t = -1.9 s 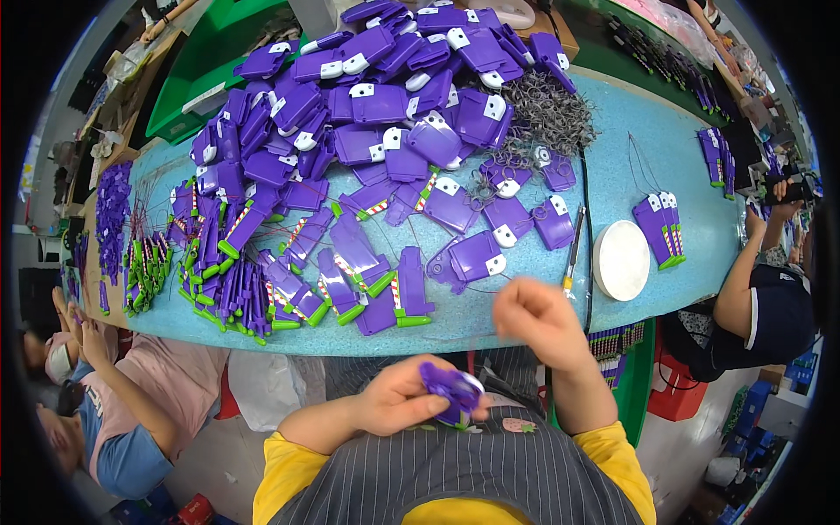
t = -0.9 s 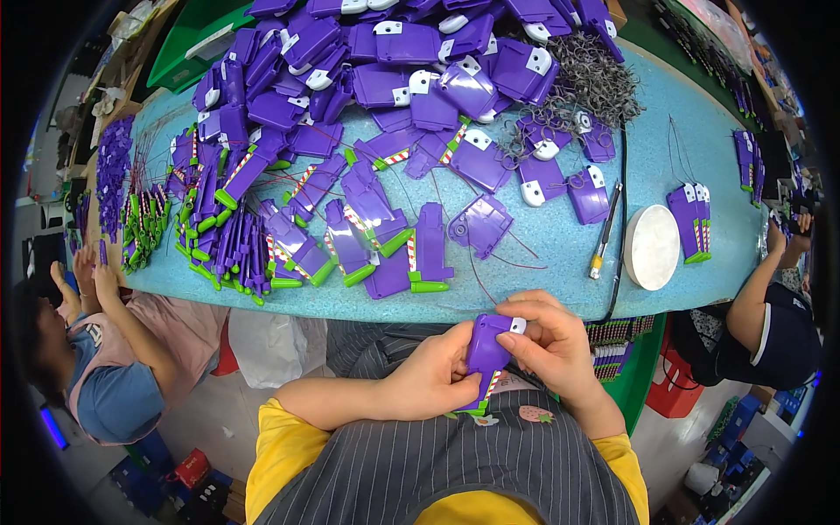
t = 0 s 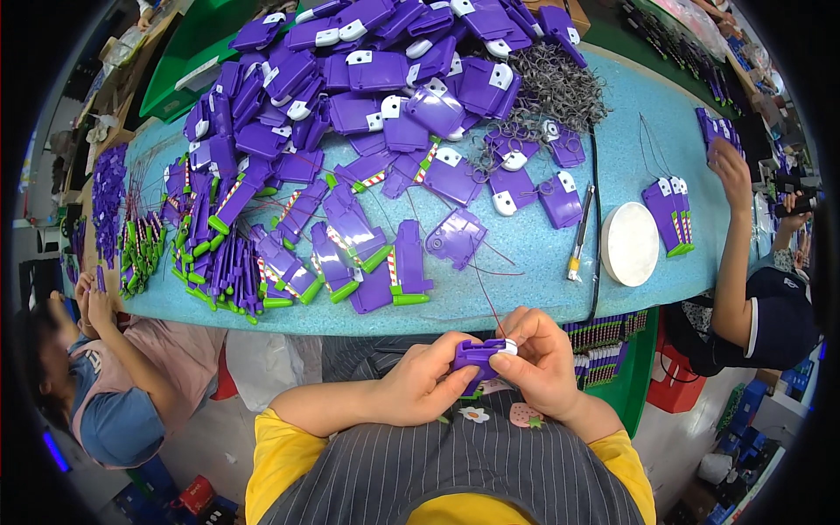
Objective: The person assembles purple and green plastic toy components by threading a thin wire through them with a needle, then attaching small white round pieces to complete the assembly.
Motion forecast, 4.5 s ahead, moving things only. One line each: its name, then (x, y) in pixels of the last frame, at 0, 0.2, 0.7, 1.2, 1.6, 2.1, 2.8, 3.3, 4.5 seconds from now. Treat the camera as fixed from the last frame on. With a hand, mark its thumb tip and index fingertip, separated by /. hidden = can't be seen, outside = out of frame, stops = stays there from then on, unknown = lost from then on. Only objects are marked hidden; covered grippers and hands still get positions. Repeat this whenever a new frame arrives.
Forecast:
purple toy wing assembly with green tip and wire: (478, 364) (476, 354) (476, 343) (480, 330) (683, 228) (665, 215) (673, 231) stops
purple cover with white corner: (486, 350) (482, 350) (470, 324) (479, 320) (689, 204) (670, 208) stops
purple cover with white corner: (560, 199) (560, 199) (560, 199) (560, 199) (560, 199) (565, 202) (496, 224) (462, 235) (515, 248)
purple base plate with round socket: hidden hidden hidden hidden hidden hidden (484, 220) (384, 243) (394, 294)
purple wing with stripes and green tip: (408, 262) (408, 262) (408, 262) (408, 262) hidden hidden hidden hidden (415, 345)
left hand: (470, 368)/(477, 345) (474, 362)/(485, 342) (469, 334)/(474, 321) (479, 336)/(477, 312) (548, 244)/(554, 187) (551, 231)/(559, 175) (463, 247)/(509, 179) (361, 255)/(366, 228) (391, 306)/(407, 280)
right hand: (495, 362)/(512, 349) (486, 366)/(506, 351) (485, 361)/(492, 349) (494, 345)/(502, 329) (691, 220)/(692, 216) (670, 223)/(682, 220) (501, 257)/(535, 184) (472, 265)/(487, 207) (462, 352)/(441, 323)

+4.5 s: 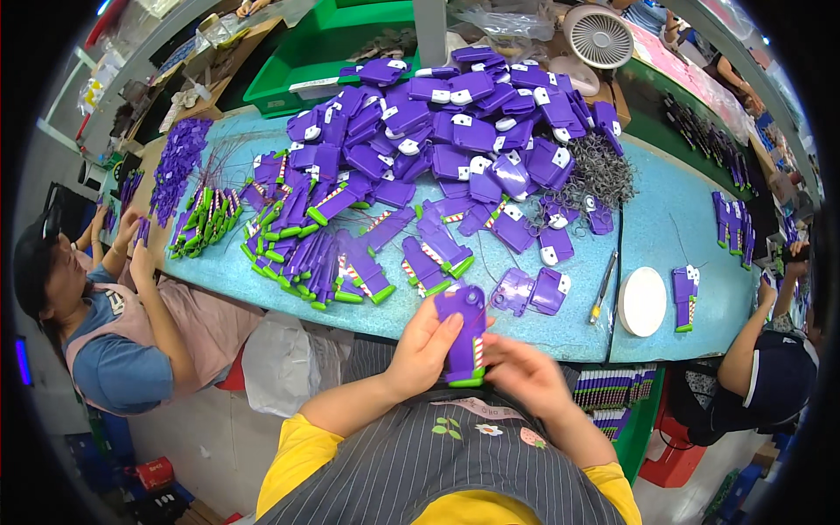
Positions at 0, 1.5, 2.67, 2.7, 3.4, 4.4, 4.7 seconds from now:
purple base plate with round socket: (459, 307) (494, 370) (500, 322) (501, 323) (481, 325) (507, 333) (508, 339)
purple wing with stripes and green tip: (465, 354) hidden (505, 366) (507, 367) (490, 352) (507, 378) (507, 377)
small metal torsion spring: hidden hidden hidden hidden hidden (663, 332) (644, 321)
left hand: (457, 315)/(470, 299) (481, 380)/(496, 362) (490, 338)/(498, 312) (494, 339)/(502, 316) (477, 343)/(490, 314) (503, 353)/(517, 330) (504, 360)/(520, 338)
right hand: (501, 368)/(486, 344) (513, 325)/(516, 333) (507, 331)/(506, 315) (515, 335)/(514, 316) (578, 286)/(579, 278) (671, 340)/(671, 345) (651, 327)/(651, 333)

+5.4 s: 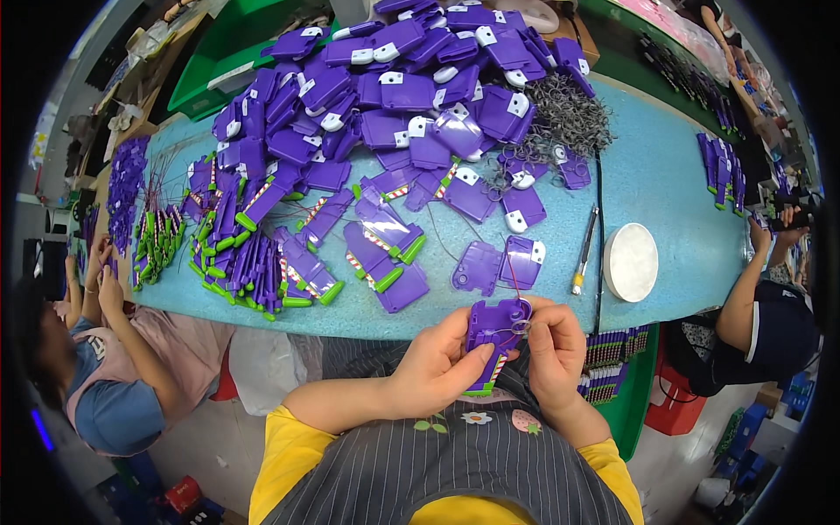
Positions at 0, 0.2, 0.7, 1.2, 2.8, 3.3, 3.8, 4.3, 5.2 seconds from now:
purple cover with white corner: (521, 262) (521, 262) (521, 262) (488, 361) (469, 327) (482, 327) (671, 238) stops
purple base plate with round socket: (496, 322) (501, 338) (468, 360) (466, 354) hidden hidden hidden hidden hidden
purple wing with stripes and green tip: (487, 371) (484, 379) (468, 405) (470, 407) (488, 351) (487, 340) (670, 269) stops
small metal torsion spring: (520, 319) (520, 333) (484, 355) hidden hidden hidden hidden hidden hidden
purple cover with white corner: (522, 209) (522, 209) (522, 209) (522, 209) (522, 209) (522, 209) (523, 201) (502, 330) (502, 276)
purple base plate with round socket: hidden hidden hidden hidden hidden hidden hidden (483, 323) (324, 288)
left hand: (486, 350)/(505, 313) (491, 360)/(510, 332) (466, 395)/(491, 364) (475, 391)/(489, 350) (463, 330)/(465, 312) (485, 343)/(484, 316) (507, 232)/(517, 208) (465, 303)/(483, 279) (326, 290)/(337, 274)
right hand: (533, 331)/(531, 329) (535, 334)/(543, 322) (521, 288)/(534, 261) (505, 360)/(500, 336) (493, 369)/(492, 355) (494, 355)/(497, 342) (679, 253)/(685, 247) (486, 370)/(507, 279) (483, 313)/(506, 243)

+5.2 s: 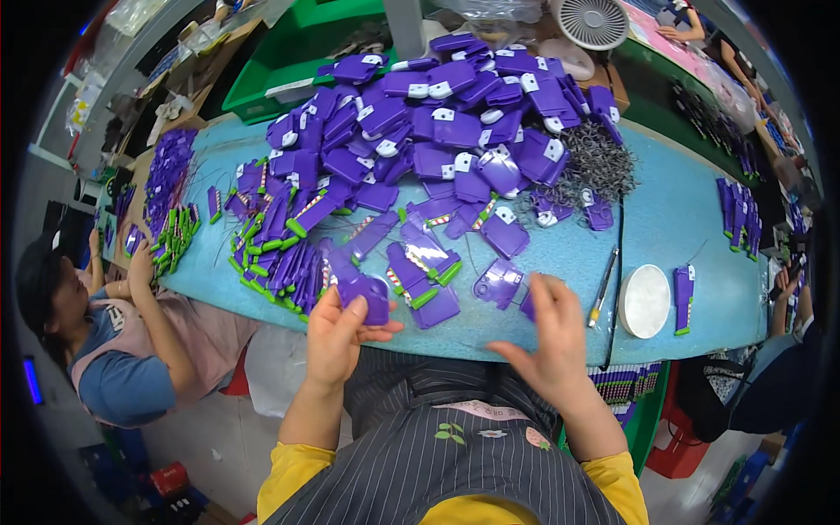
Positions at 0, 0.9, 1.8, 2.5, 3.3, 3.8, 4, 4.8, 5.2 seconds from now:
purple cover with white corner: (529, 304) (546, 298) stops
purple base plate with round socket: (364, 299) (408, 266) (480, 337) (495, 339) (492, 343) (489, 331) (484, 330) (478, 352) (485, 346)
purple wing with stripes and green tip: (411, 276) (497, 310) (468, 378) (475, 360) (481, 390) (473, 354) (485, 373) (467, 386) (479, 387)
left hand: (366, 301)/(377, 288) (399, 269)/(412, 250) (487, 347)/(499, 336) (491, 357)/(498, 332) (498, 372)/(513, 351) (487, 351)/(488, 324) (488, 350)/(493, 324) (471, 374)/(492, 351) (480, 369)/(498, 345)
right hand: (507, 338)/(535, 276) (507, 350)/(512, 322) (539, 311)/(536, 284) (518, 334)/(530, 318) (551, 297)/(551, 290) (505, 343)/(503, 317) (503, 341)/(501, 317) (562, 242)/(559, 235) (663, 321)/(665, 317)

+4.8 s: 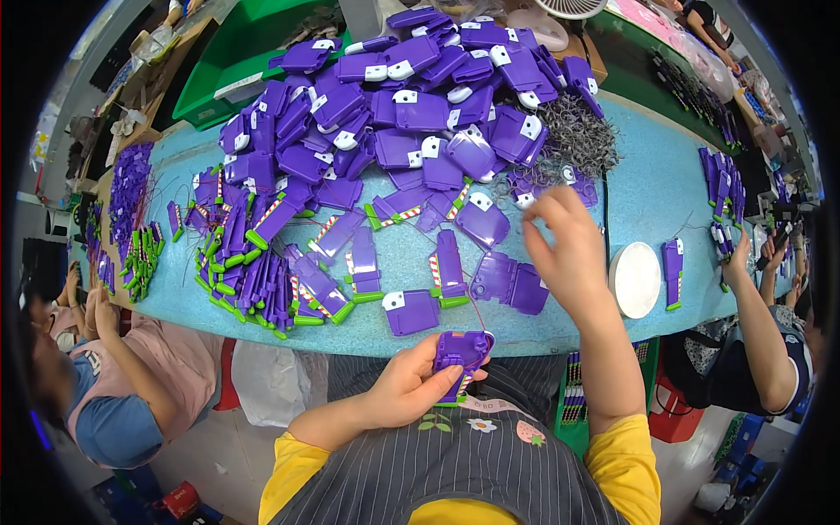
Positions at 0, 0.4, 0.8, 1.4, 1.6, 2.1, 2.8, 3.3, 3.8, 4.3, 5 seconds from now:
purple cover with white corner: (529, 289) (529, 289) (529, 289) (529, 289) (529, 289) (539, 296) (493, 420) (486, 427) (510, 383) (508, 367) (501, 373)
purple base plate with round socket: (463, 349) (470, 343) (490, 338) (511, 348) (513, 378) (472, 362) (477, 354) (470, 350) (485, 371) (490, 364) (493, 379)
purple wing with stripes and green tip: (455, 386) (467, 386) (485, 386) (495, 393) (495, 406) (467, 413) (479, 400) (477, 400) (485, 426) (490, 416) (485, 384)
small metal torsion spring: hidden (650, 287) (651, 301) (534, 342) (531, 377) (485, 354) (491, 344) (484, 338) hidden hidden hidden
left hand: (459, 373)/(478, 346) (467, 368)/(484, 340) (486, 362)/(503, 336) (498, 374)/(520, 343) (497, 399)/(514, 380) (470, 395)/(484, 361) (472, 388)/(484, 349) (471, 385)/(479, 343) (494, 406)/(505, 367) (501, 391)/(505, 372) (491, 386)/(497, 367)
right hand: (543, 224)/(540, 217) (654, 299)/(656, 295) (654, 315)/(654, 313) (546, 353)/(550, 345) (545, 380)/(553, 365) (540, 305)/(558, 281) (505, 427)/(515, 412) (490, 433)/(500, 418) (524, 379)/(520, 357) (510, 375)/(518, 341) (504, 390)/(518, 367)

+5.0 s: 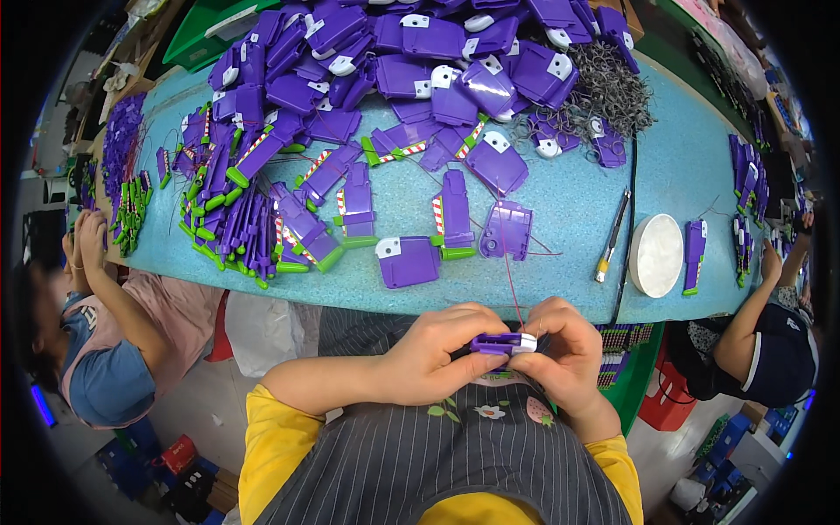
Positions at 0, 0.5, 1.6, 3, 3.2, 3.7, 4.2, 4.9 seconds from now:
purple cover with white corner: (505, 343) (456, 298) (698, 235) stops
purple wing with stripes and green tip: (486, 353) (484, 325) (693, 271) stops
purple cover with white corner: (408, 261) (408, 261) (457, 339) (555, 227) stops
purple base plate with round socket: hidden hidden (450, 345) (393, 244) (409, 243) (468, 305) (457, 294) (468, 308)
purple wing with stripes and green tip: (454, 215) (454, 215) (454, 215) (472, 222) (490, 281) (453, 354) (455, 344) (448, 332)
left hand: (494, 358)/(502, 337) (461, 317)/(466, 293) (421, 334)/(447, 319) (373, 250)/(392, 227) (397, 259)/(421, 230) (460, 313)/(472, 287) (452, 318)/(468, 281) (463, 332)/(472, 297)
right hand: (507, 364)/(526, 338) (492, 342)/(493, 332) (690, 261)/(716, 249) (477, 287)/(480, 243) (528, 340)/(521, 294) (572, 225)/(560, 192) (500, 291)/(502, 284) (498, 302)/(506, 296)

